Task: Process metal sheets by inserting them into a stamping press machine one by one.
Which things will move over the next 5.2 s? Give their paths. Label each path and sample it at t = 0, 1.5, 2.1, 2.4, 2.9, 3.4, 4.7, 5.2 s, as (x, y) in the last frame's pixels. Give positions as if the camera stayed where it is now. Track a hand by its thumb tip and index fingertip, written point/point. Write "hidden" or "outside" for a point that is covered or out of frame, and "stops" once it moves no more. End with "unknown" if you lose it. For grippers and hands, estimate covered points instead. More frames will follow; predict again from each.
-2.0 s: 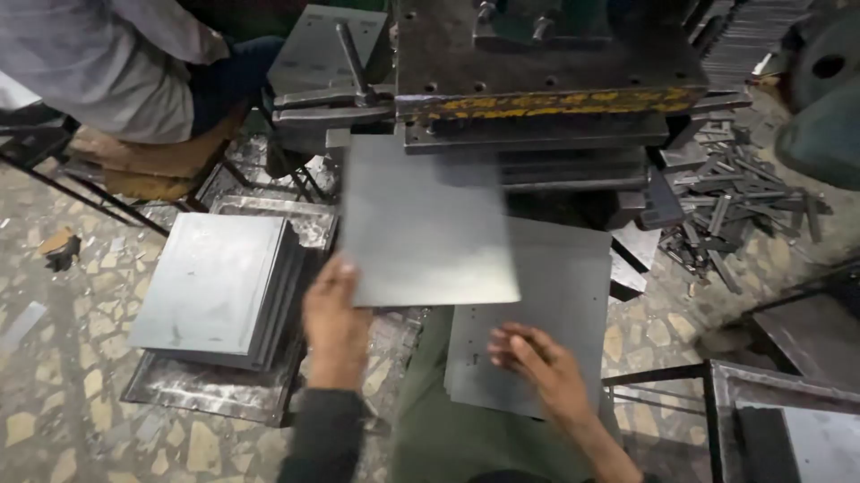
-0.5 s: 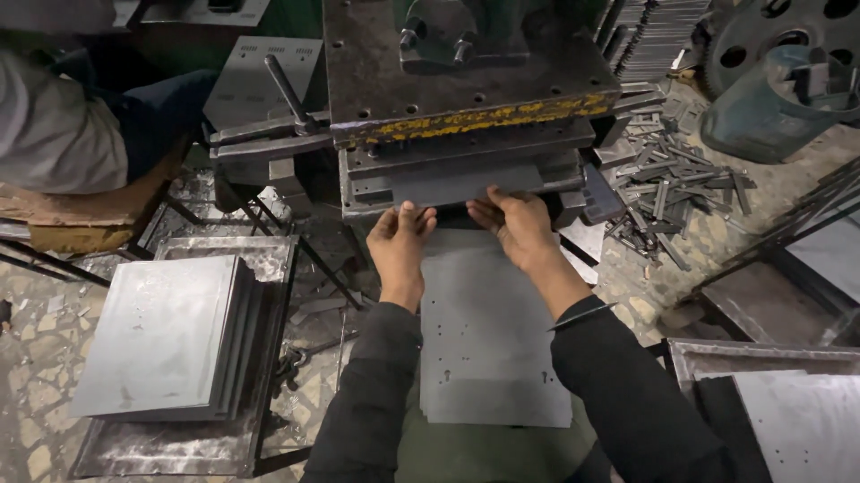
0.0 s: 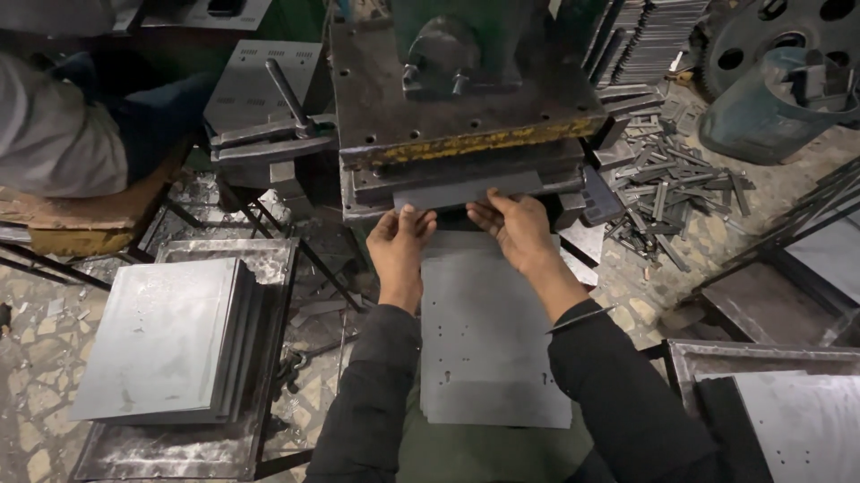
grey metal sheet: (465, 186) (489, 335) stops
grey metal sheet: (156, 338) (156, 338) (160, 353) (167, 346) (139, 355) (180, 373) (169, 375) (148, 377)
left hand: (405, 207)/(412, 211) (247, 389)/(203, 379) (279, 364)/(217, 360) (239, 384)/(209, 365) (69, 431)/(31, 458) (279, 342)/(220, 353) (267, 360)/(250, 353) (244, 352)/(216, 307)
right hand: (491, 187)/(494, 192) (538, 412)/(523, 420) (546, 392)/(533, 400) (531, 396)/(520, 405) (531, 393)/(519, 402) (534, 391)/(523, 397) (523, 406)/(512, 417) (527, 407)/(516, 418)

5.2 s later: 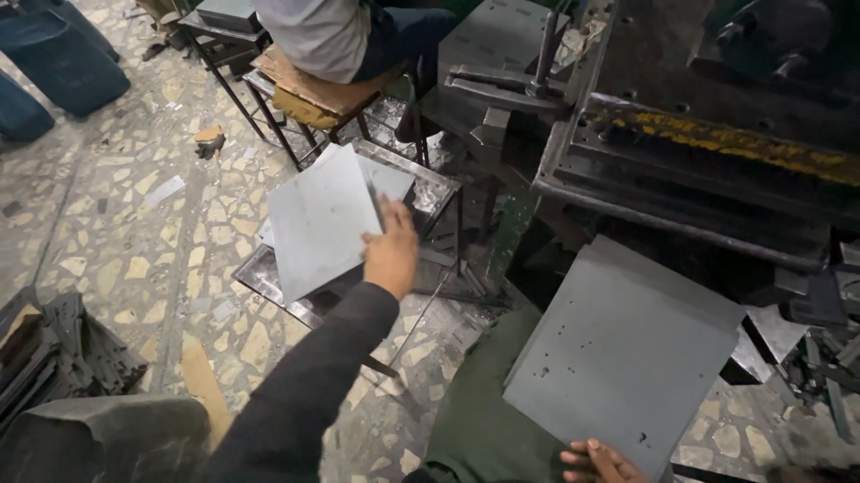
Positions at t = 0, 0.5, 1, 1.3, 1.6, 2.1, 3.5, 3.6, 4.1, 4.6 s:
grey metal sheet: (324, 223) (310, 250) (377, 214) (594, 219) (692, 233) (686, 196) (718, 212) (716, 213) (746, 234) (694, 370)
grey metal sheet: hidden (364, 226) (364, 226) (364, 226) (364, 226) (364, 226) (364, 226) (364, 226) (364, 226) (314, 230)
left hand: (394, 244)/(395, 197) (262, 304)/(263, 336) (293, 274)/(301, 273) (494, 259)/(494, 260) (580, 236)/(584, 239) (595, 191)/(599, 199) (625, 198)/(625, 208) (625, 199)/(624, 208) (560, 208)/(547, 221) (269, 275)/(243, 249)
right hand: (595, 448)/(577, 449) (597, 445)/(578, 447) (575, 420)/(553, 427) (598, 392)/(572, 387) (694, 285)/(681, 291) (691, 213)/(680, 224) (717, 226)/(714, 234) (718, 225)/(714, 233) (717, 306)/(726, 276) (630, 466)/(598, 472)

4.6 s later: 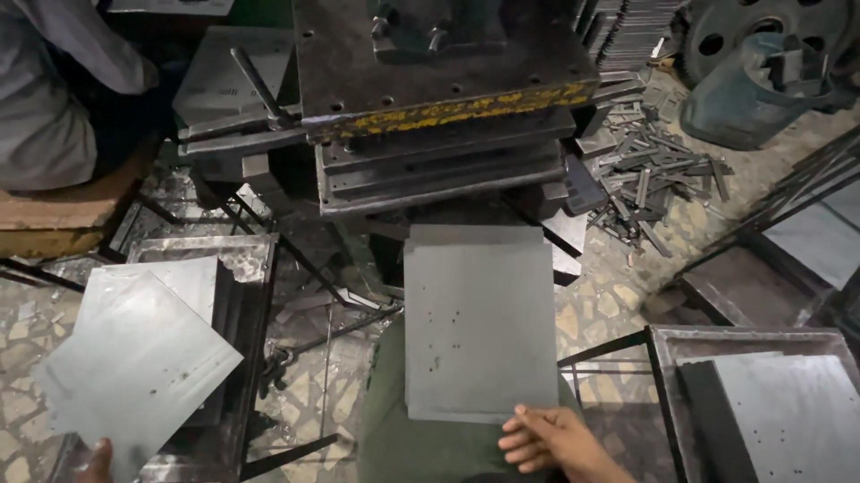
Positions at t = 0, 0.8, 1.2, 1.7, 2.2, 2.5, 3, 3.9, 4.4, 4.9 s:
grey metal sheet: (136, 376) (300, 237) (432, 221) (429, 180) (447, 174) (444, 173) (453, 178) (458, 175) (490, 317) (473, 341)
grey metal sheet: (191, 279) (191, 279) (191, 279) (191, 279) (191, 279) (191, 279) (191, 279) (191, 279) (191, 279) (128, 348)
left hand: (107, 459)/(47, 456) (266, 320)/(260, 313) (376, 253)/(367, 252) (366, 205)/(369, 208) (386, 199)/(384, 202) (379, 201)/(383, 202) (389, 201)/(387, 206) (398, 199)/(411, 209) (147, 325)/(118, 335) (153, 391)/(147, 368)
right hand: (522, 406)/(505, 427) (463, 330)/(442, 320) (477, 261)/(476, 274) (459, 187)/(466, 192) (478, 181)/(485, 186) (471, 180)/(478, 186) (477, 183)/(486, 191) (475, 176)/(476, 183) (532, 392)/(531, 387) (521, 398)/(509, 411)

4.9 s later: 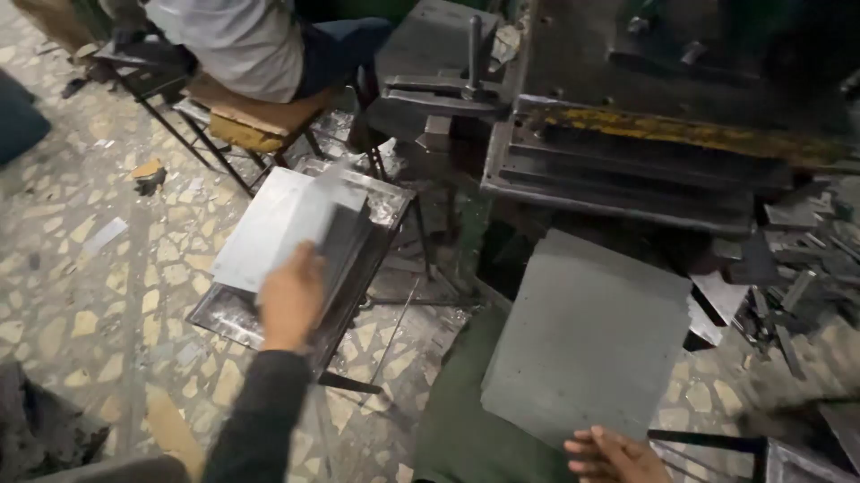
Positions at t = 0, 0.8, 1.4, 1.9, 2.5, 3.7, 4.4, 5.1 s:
grey metal sheet: (309, 228) (611, 230) (629, 187) (650, 187) (662, 189) (642, 352) stops
grey metal sheet: (262, 235) (262, 235) (262, 235) (262, 235) (262, 235) (335, 243) (630, 234) (634, 183)
left hand: (308, 270)/(309, 251) (521, 237)/(527, 229) (545, 191)/(548, 198) (560, 192)/(557, 197) (564, 187)/(566, 194) (307, 260)/(304, 237) (531, 241)/(525, 236) (554, 190)/(559, 199)
right hand: (599, 433)/(579, 440) (633, 312)/(617, 311) (644, 204)/(644, 210) (660, 204)/(660, 213) (667, 199)/(664, 210) (601, 428)/(578, 433) (634, 308)/(615, 310) (639, 199)/(635, 208)

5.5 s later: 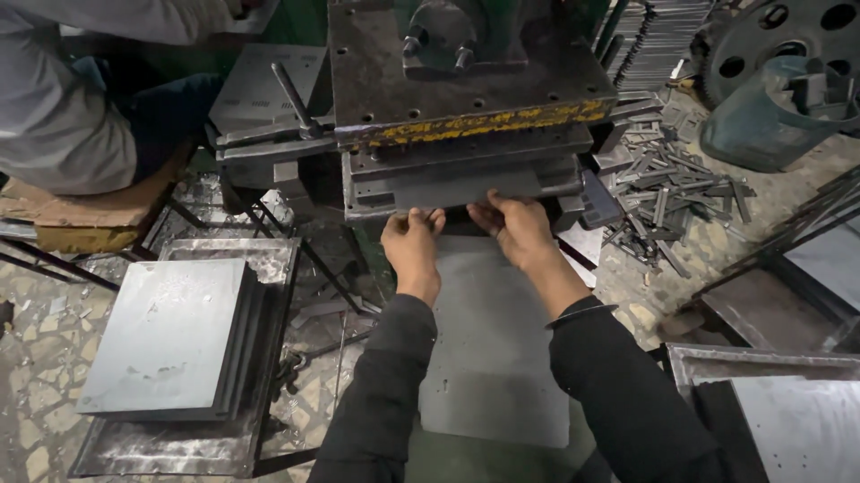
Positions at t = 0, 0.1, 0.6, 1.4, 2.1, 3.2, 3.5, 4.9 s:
grey metal sheet: (465, 185) (465, 184) (469, 188) (528, 330) (491, 350) stops
grey metal sheet: (163, 335) (163, 335) (163, 335) (163, 335) (150, 360) (330, 249) (464, 239) (453, 191)
left hand: (410, 210)/(421, 216) (410, 210)/(420, 217) (411, 206)/(419, 212) (521, 393)/(487, 387) (239, 375)/(179, 378) (291, 319)/(304, 303) (393, 276)/(398, 267) (383, 217)/(389, 213)
right hand: (490, 189)/(498, 194) (490, 189)/(497, 194) (495, 184)/(498, 191) (571, 416)/(560, 420) (562, 394)/(551, 426) (472, 368)/(455, 369) (510, 286)/(520, 307) (484, 194)/(488, 196)

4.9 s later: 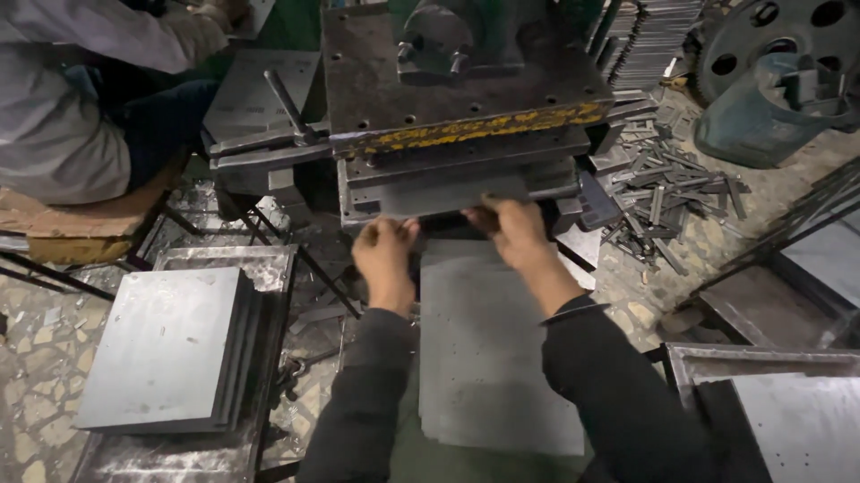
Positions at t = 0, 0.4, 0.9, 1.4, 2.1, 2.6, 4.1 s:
grey metal sheet: (453, 193) (464, 194) (466, 193) (466, 195) (509, 324) (495, 348) (495, 348)
grey metal sheet: (160, 347) (160, 347) (160, 347) (160, 347) (160, 347) (139, 345) (456, 190)
left hand: (384, 220)/(390, 217) (396, 219)/(401, 217) (398, 217)/(399, 213) (397, 216)/(399, 215) (186, 363)/(140, 373) (93, 389)/(77, 386) (391, 218)/(397, 217)
right hand: (484, 195)/(488, 197) (495, 190)/(501, 194) (497, 192)/(503, 194) (496, 187)/(500, 193) (571, 408)/(562, 416) (563, 413)/(548, 426) (484, 190)/(490, 197)

